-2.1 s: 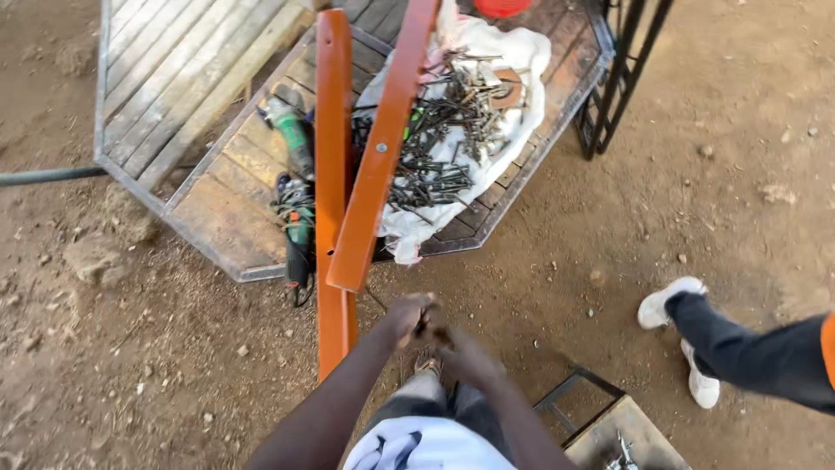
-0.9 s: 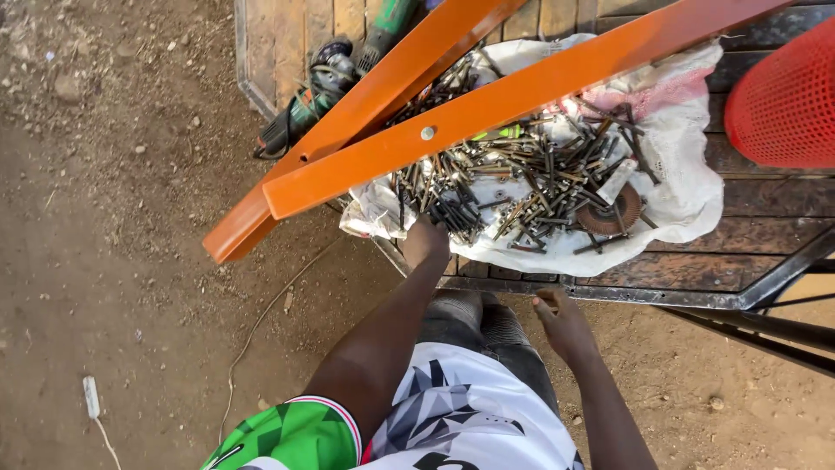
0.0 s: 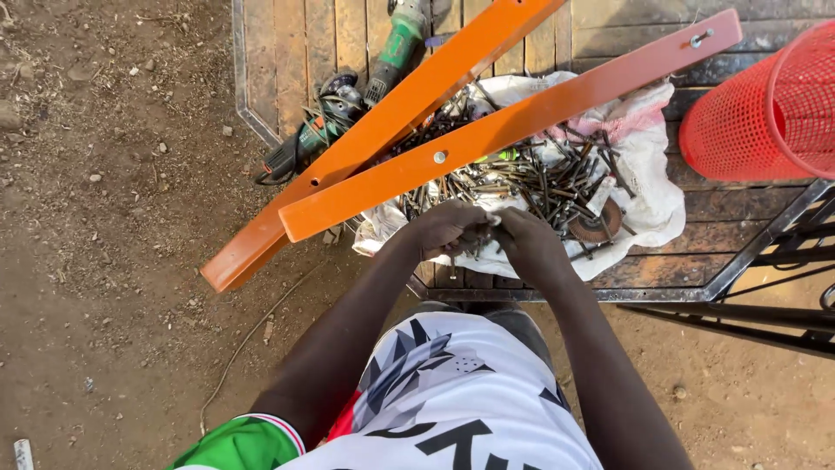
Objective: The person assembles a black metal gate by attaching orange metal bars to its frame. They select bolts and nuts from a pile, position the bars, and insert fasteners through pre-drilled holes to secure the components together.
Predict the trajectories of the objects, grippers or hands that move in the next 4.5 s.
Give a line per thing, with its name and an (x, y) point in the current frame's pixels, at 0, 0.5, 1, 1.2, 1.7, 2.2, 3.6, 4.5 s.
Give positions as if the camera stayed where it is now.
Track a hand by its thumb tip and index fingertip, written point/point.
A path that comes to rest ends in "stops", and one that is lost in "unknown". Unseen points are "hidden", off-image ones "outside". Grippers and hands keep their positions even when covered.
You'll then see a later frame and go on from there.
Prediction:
handful of steel nuts: (472, 235) (461, 225) (451, 216) (447, 212) (466, 219) (486, 218) (538, 272) (558, 315)
long steel bolt: (491, 222) (493, 211) (489, 224) (489, 218) (515, 217) hidden hidden hidden
left hand: (492, 216)/(484, 233) (493, 203)/(488, 210) (476, 190)/(469, 204) (456, 183)/(469, 195) (462, 187)/(490, 195) (481, 187)/(506, 202) (480, 169)/(463, 120) (493, 264)/(494, 256)
right hand: (499, 231)/(488, 211) (493, 225)/(490, 206) (501, 239)/(498, 248) (508, 235)/(498, 249) (523, 234)/(526, 228) (490, 232)/(488, 222) (556, 252)/(537, 256) (569, 296)/(554, 288)

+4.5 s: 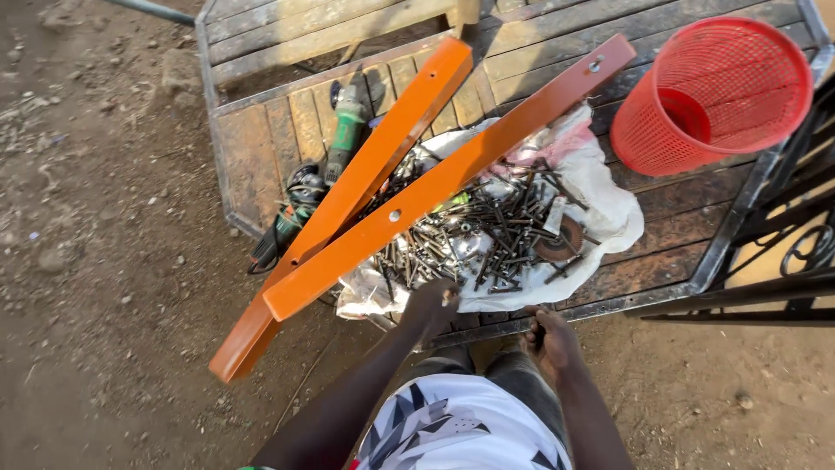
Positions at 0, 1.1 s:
large black metal gate panel: (770, 274) outside
small black metal gate panel: (770, 317) outside
left hand: (461, 299)/(462, 291) outside
right hand: (542, 313)/(527, 309) outside

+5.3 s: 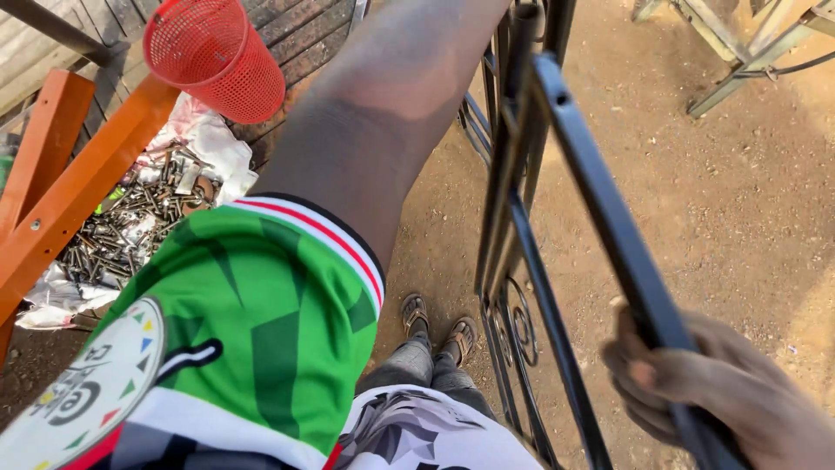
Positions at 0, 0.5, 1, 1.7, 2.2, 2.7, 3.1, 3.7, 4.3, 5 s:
large black metal gate panel: hidden hidden (430, 32) outside outside outside outside outside outside outside
small black metal gate panel: (548, 300) (454, 203) (367, 100) (309, 56) (330, 72) stops
right hand: (630, 383)/(659, 385) (419, 181)/(425, 183) (295, 45)/(303, 55) (186, 39)/(220, 73) (355, 162)/(356, 171) (438, 72)/(436, 87) (470, 92)/(470, 105) (522, 91)/(516, 104) (526, 101)/(520, 113) outside

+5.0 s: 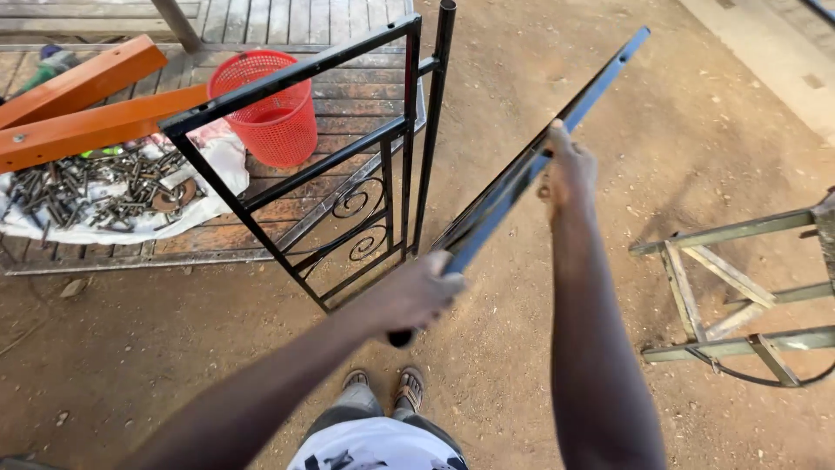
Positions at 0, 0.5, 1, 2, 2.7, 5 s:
large black metal gate panel: (502, 202) (523, 313) (619, 370) (551, 326) (411, 264) (350, 203)
left hand: (466, 285)/(457, 269) (495, 433)/(526, 433) outside/(809, 340) (634, 463)/(618, 433) (352, 318)/(340, 312) outside
right hand: (550, 131)/(547, 152) (597, 264)/(614, 283) (766, 442)/outside outside (528, 180)/(534, 158) unknown

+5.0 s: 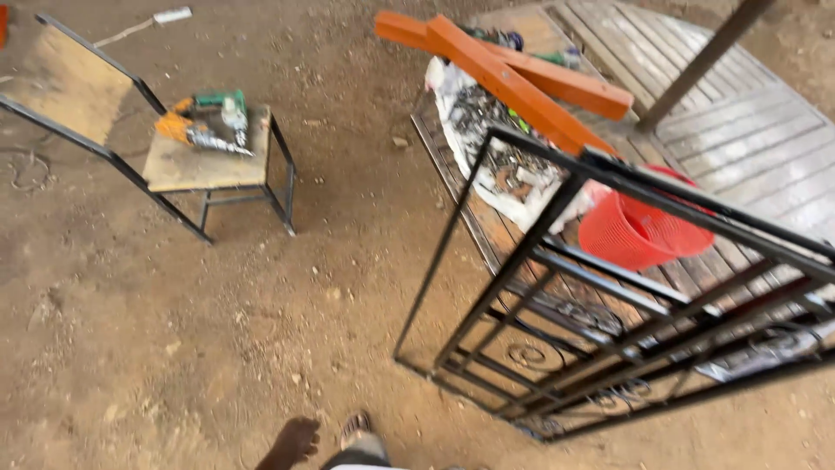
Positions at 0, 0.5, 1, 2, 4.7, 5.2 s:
orange metal bar with bolts: (522, 98) (522, 98) (522, 98) (547, 100) outside outside
left hand: (324, 416)/(317, 420) (295, 304)/(298, 312) (307, 241)/(309, 244) (524, 96)/(546, 81) unknown

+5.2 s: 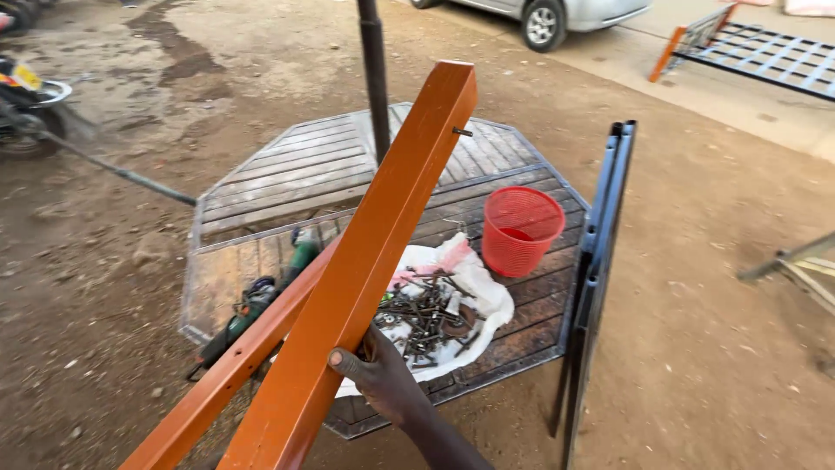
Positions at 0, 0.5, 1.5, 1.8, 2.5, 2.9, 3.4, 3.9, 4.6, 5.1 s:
orange metal bar with bolts: (342, 307) (484, 244) (768, 340) (834, 305) (694, 157) (667, 165) (660, 175) (671, 163) (670, 178) (653, 186)
right hand: (335, 352)/(324, 319) (505, 292)/(470, 267) (810, 286)/(770, 281) outside (722, 96)/(737, 114) (701, 109)/(715, 132) (700, 118)/(713, 136) (708, 116)/(723, 137) (710, 120)/(728, 143) (677, 136)/(686, 148)

